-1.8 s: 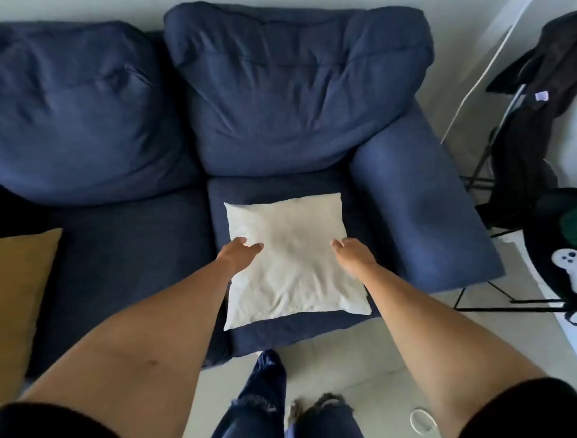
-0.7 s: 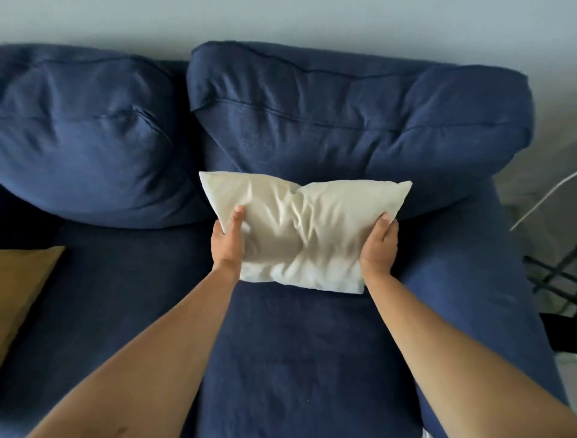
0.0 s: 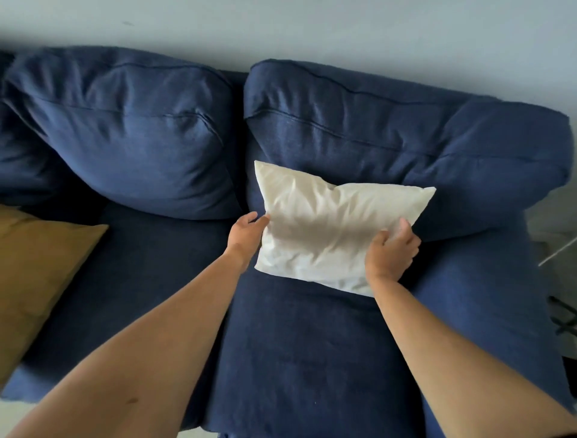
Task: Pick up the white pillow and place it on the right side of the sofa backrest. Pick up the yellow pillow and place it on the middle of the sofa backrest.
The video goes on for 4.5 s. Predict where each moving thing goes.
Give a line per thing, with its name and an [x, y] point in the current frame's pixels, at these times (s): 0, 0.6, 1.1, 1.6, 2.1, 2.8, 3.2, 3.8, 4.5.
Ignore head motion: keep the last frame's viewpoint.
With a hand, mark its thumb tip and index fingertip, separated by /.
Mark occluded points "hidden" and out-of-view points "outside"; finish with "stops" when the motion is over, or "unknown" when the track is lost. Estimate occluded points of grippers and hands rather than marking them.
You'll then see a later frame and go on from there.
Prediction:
yellow pillow: [34, 275] [34, 275] [34, 275] [59, 284] [39, 284] [106, 189] [123, 197] [103, 188] [7, 190]
left hand: [269, 215]/[261, 215] [79, 262]/[87, 258] outside outside outside outside outside/[8, 150] outside/[5, 145] outside
right hand: [385, 234]/[402, 223] [185, 247]/[183, 237] outside outside/[16, 213] outside/[6, 227] [102, 205]/[121, 206] [134, 201]/[146, 202] [154, 177]/[175, 183] outside

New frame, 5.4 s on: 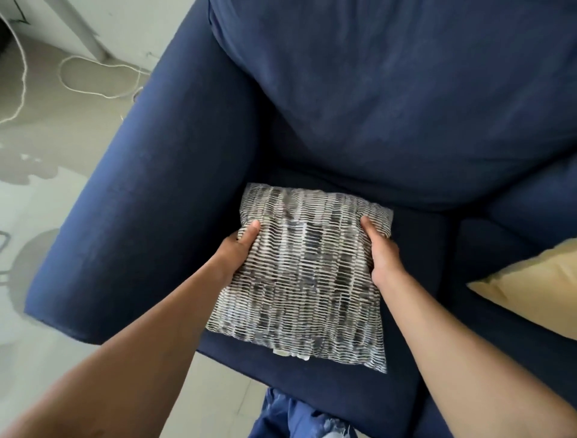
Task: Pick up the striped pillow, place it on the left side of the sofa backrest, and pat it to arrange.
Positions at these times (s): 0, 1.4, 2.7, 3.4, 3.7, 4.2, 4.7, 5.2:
striped pillow: [305, 271] [381, 145] [383, 139] [383, 139] [383, 139] [383, 139] [378, 139] [370, 146]
left hand: [257, 218]/[258, 230] [329, 40]/[318, 51] [350, 106]/[359, 54] [337, 184]/[352, 149] [312, 160]/[322, 121] [357, 94]/[358, 38] [324, 11]/[325, 23] [408, 51]/outside
right hand: [360, 214]/[364, 232] [535, 118]/[533, 127] [482, 151]/[528, 117] [352, 203]/[351, 170] [421, 219]/[414, 178] [450, 128]/[499, 90] [561, 92]/[558, 98] [485, 76]/[533, 27]

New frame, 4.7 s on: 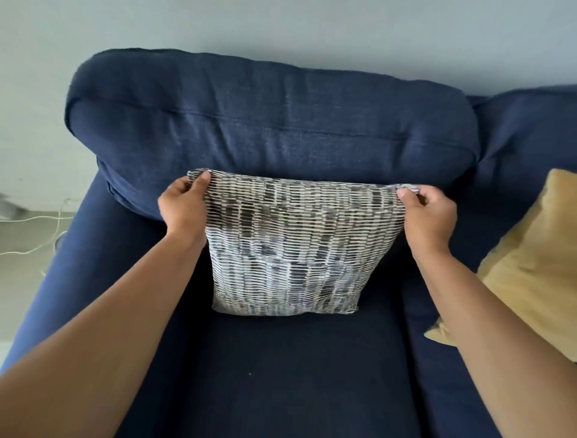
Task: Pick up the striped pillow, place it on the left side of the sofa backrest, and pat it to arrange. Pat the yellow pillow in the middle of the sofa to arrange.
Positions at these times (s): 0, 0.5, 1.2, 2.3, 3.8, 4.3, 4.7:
yellow pillow: [536, 275] [536, 275] [536, 275] [550, 262] outside stops
left hand: [207, 174]/[211, 182] [280, 195]/[266, 157] [330, 254]/[325, 230] outside/[557, 214] outside outside outside
right hand: [402, 188]/[404, 188] [343, 196]/[358, 160] [421, 258]/[422, 237] outside outside outside outside

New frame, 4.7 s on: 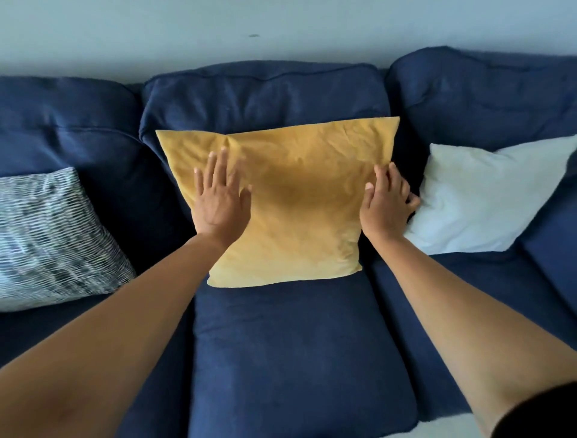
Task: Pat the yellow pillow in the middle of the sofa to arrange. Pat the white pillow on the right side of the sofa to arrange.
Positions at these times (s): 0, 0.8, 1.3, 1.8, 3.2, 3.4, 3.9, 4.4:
left hand: [244, 186]/[239, 159] [441, 183]/[423, 179] [445, 153]/[439, 156] [505, 161]/[499, 134] [470, 177]/[459, 154] [455, 165]/[439, 143] [468, 172]/[460, 147] [456, 187]/[441, 164]
right hand: [372, 186]/[378, 169] [536, 192]/[525, 189] [560, 160]/[553, 168] [531, 160]/[539, 136] [502, 166]/[512, 144] [530, 159]/[543, 138] [538, 160]/[544, 142] [526, 175]/[532, 156]

